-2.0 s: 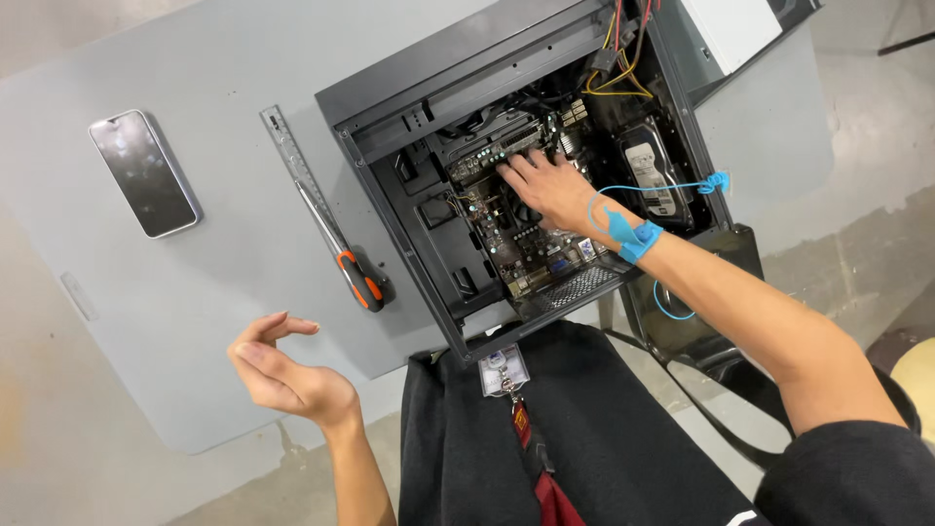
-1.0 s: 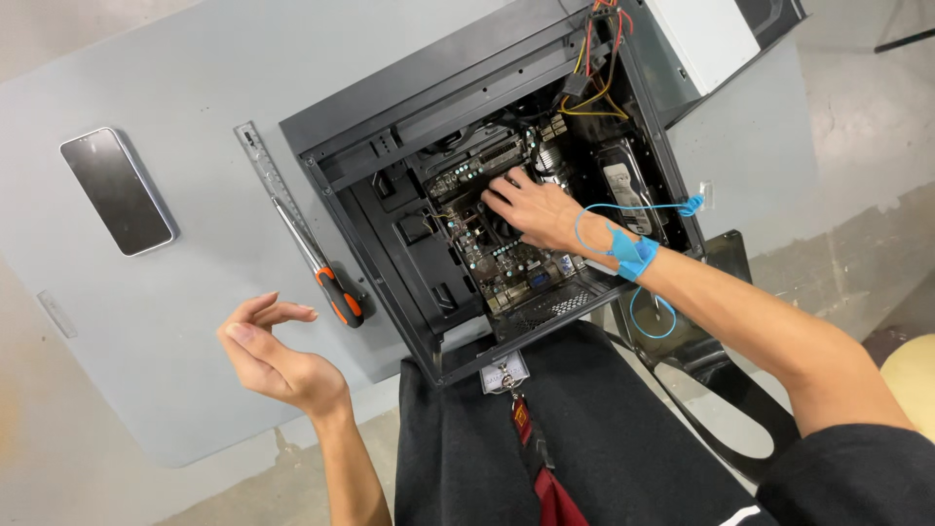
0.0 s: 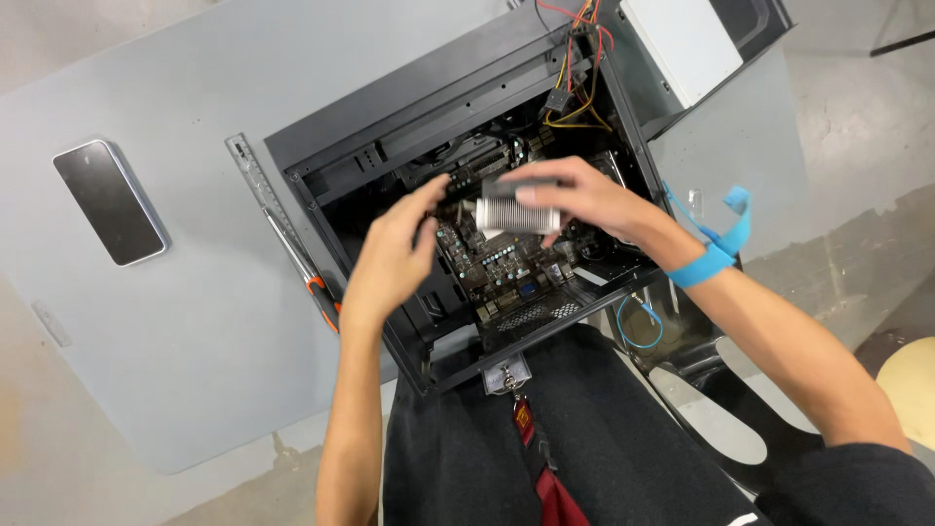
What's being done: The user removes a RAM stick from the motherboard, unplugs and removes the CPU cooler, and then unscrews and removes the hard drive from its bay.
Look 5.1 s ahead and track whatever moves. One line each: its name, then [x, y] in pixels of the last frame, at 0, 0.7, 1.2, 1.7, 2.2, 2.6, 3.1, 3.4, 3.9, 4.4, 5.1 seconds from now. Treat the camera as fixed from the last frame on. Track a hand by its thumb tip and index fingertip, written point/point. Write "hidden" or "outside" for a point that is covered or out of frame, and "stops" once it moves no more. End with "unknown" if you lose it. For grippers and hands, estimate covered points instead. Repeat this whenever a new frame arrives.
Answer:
black CPU cooler fan with heatsink: [519, 206] [510, 211] [513, 215] [514, 216] [512, 220] [511, 220] [509, 224] [510, 227] [511, 231] [506, 232] [491, 220]
left hand: [431, 233]/[450, 183] [445, 233]/[432, 237] [443, 229]/[448, 237] stops
right hand: [520, 207]/[495, 195] [504, 224]/[494, 197] [513, 228]/[502, 202] [514, 229]/[503, 203] [514, 233]/[502, 208] [509, 235]/[499, 211] [511, 238]/[502, 214] [509, 242]/[499, 218] [510, 245]/[502, 222] [506, 248]/[499, 225] [511, 255]/[495, 229]

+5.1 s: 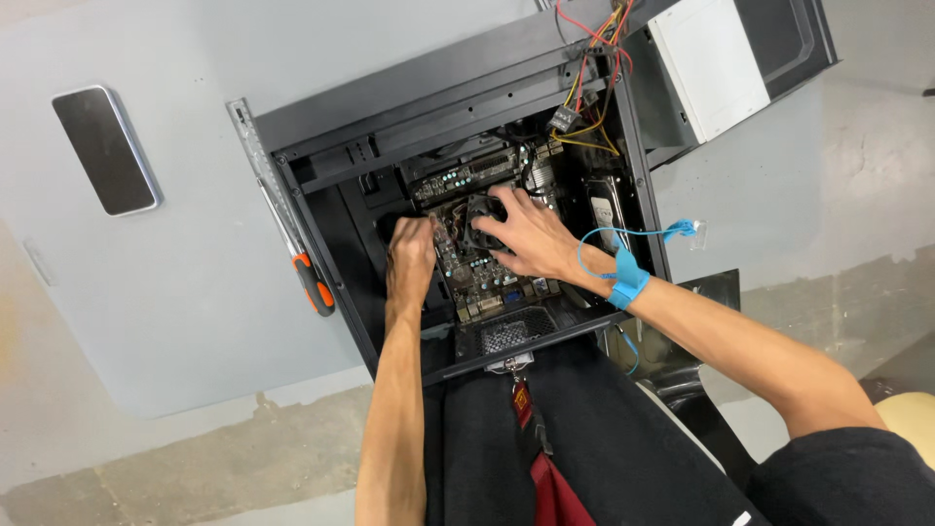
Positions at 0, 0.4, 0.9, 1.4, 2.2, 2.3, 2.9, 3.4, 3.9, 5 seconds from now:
right hand: [498, 264]/[487, 235] [500, 263]/[476, 217] [489, 272]/[473, 210] [433, 250]/[434, 235] [433, 233]/[431, 230] [435, 234]/[431, 232] [425, 244]/[429, 252] [432, 239]/[429, 235] [429, 244]/[434, 241] [451, 209]/[450, 213]

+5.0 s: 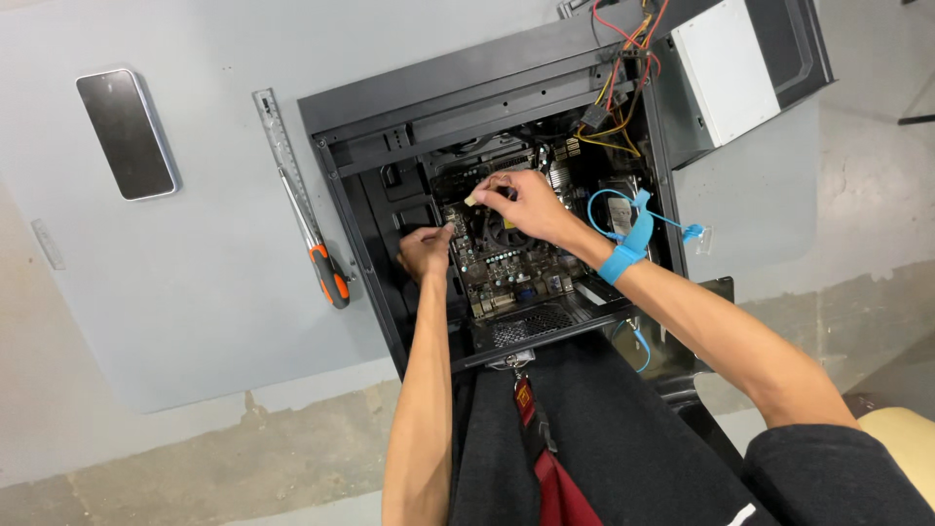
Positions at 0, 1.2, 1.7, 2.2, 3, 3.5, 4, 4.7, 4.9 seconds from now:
black CPU cooler fan with heatsink: [507, 225] [507, 225] [507, 224] [498, 223] [803, 216] [904, 202] [858, 180] [758, 182] [755, 179]
left hand: [452, 230]/[443, 231] [489, 219]/[479, 201] [476, 213]/[483, 197] [474, 222]/[475, 214] [747, 181]/[743, 165] unknown
right hand: [475, 203]/[473, 207] [479, 195]/[497, 210] [476, 213]/[490, 201] [536, 256]/[511, 196] [767, 259]/[858, 206] [895, 214]/outside [825, 218]/[927, 168] [741, 204]/[796, 175] [736, 202]/[789, 175]

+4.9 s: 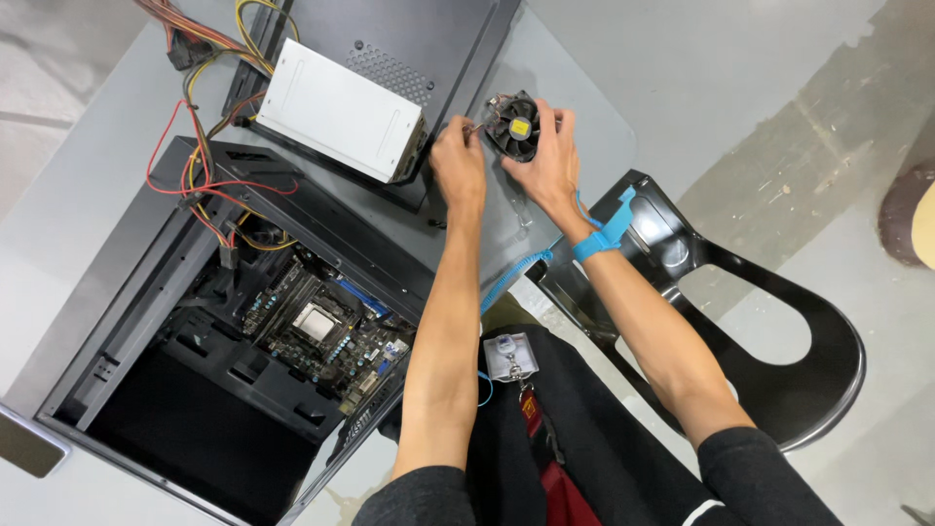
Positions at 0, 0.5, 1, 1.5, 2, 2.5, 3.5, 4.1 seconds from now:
left hand: [474, 136]/[474, 125] [475, 143]/[443, 115] [490, 260]/[515, 228] outside/[182, 523] [239, 335]/[246, 334] [252, 348]/[256, 340] [246, 351]/[248, 344] [243, 347]/[242, 340]
right hand: [505, 166]/[535, 108] [493, 184]/[564, 118] [501, 167]/[504, 165] [392, 361]/[366, 366] [273, 324]/[264, 319] [288, 306]/[296, 308] stops

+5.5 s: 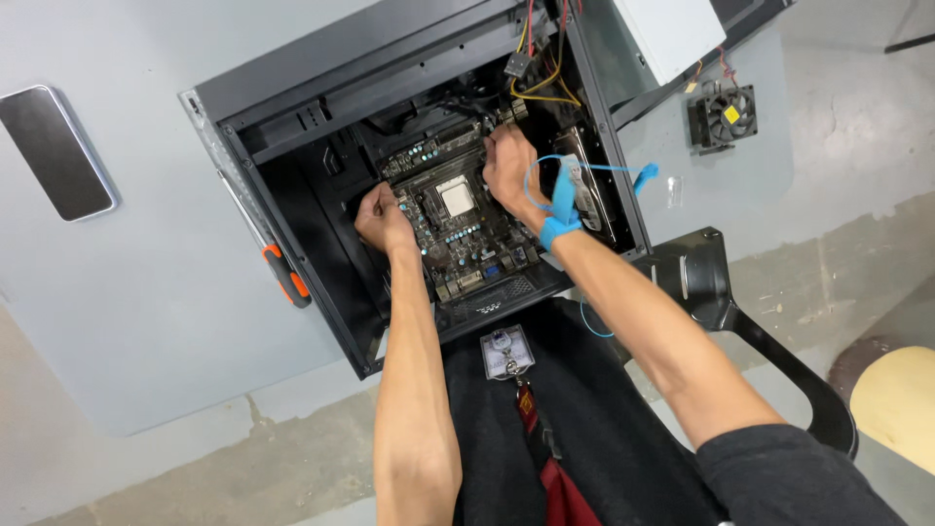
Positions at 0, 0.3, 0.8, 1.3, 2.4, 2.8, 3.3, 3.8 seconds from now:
green RAM stick: [438, 159] [438, 159] [438, 159] [438, 159] [431, 166] [430, 159] [397, 158] [519, 54]
right hand: [486, 137]/[488, 144] [485, 138]/[489, 145] [485, 130]/[486, 138] [487, 132]/[487, 140] [437, 177]/[437, 177] [446, 162]/[451, 168] [417, 165]/[420, 167] [541, 90]/[563, 75]

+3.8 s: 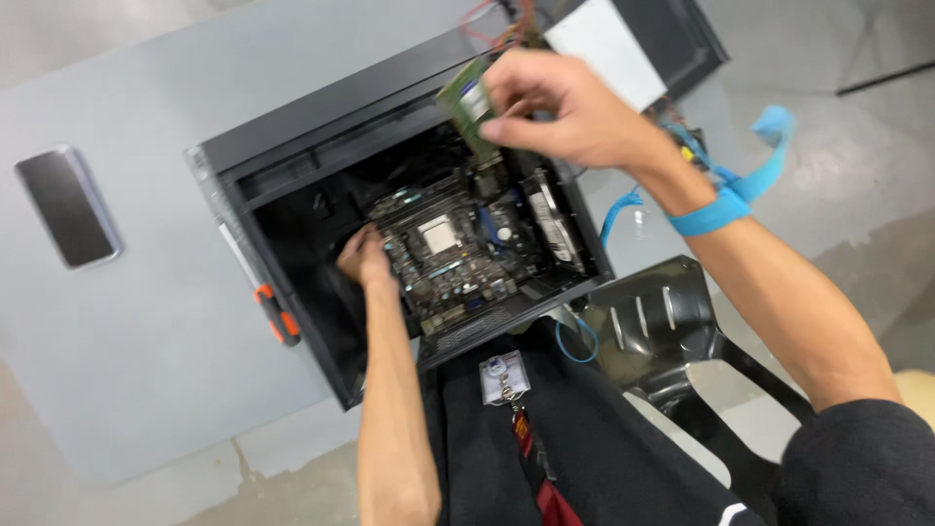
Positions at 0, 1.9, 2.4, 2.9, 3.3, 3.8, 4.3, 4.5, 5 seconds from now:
green RAM stick: [470, 108] hidden hidden [652, 48] hidden hidden hidden hidden hidden
screwdriver with orange and black handle: [263, 288] [263, 288] [263, 288] [263, 288] [263, 288] [263, 288] [262, 291] [264, 290] [234, 321]
left hand: [374, 228]/[365, 218] [373, 242]/[373, 237] [374, 243]/[374, 238] [373, 245]/[376, 244] [369, 225]/[369, 238] [252, 281]/[259, 267] [298, 321]/[260, 325] [296, 321]/[268, 325] [266, 344]/[253, 344]

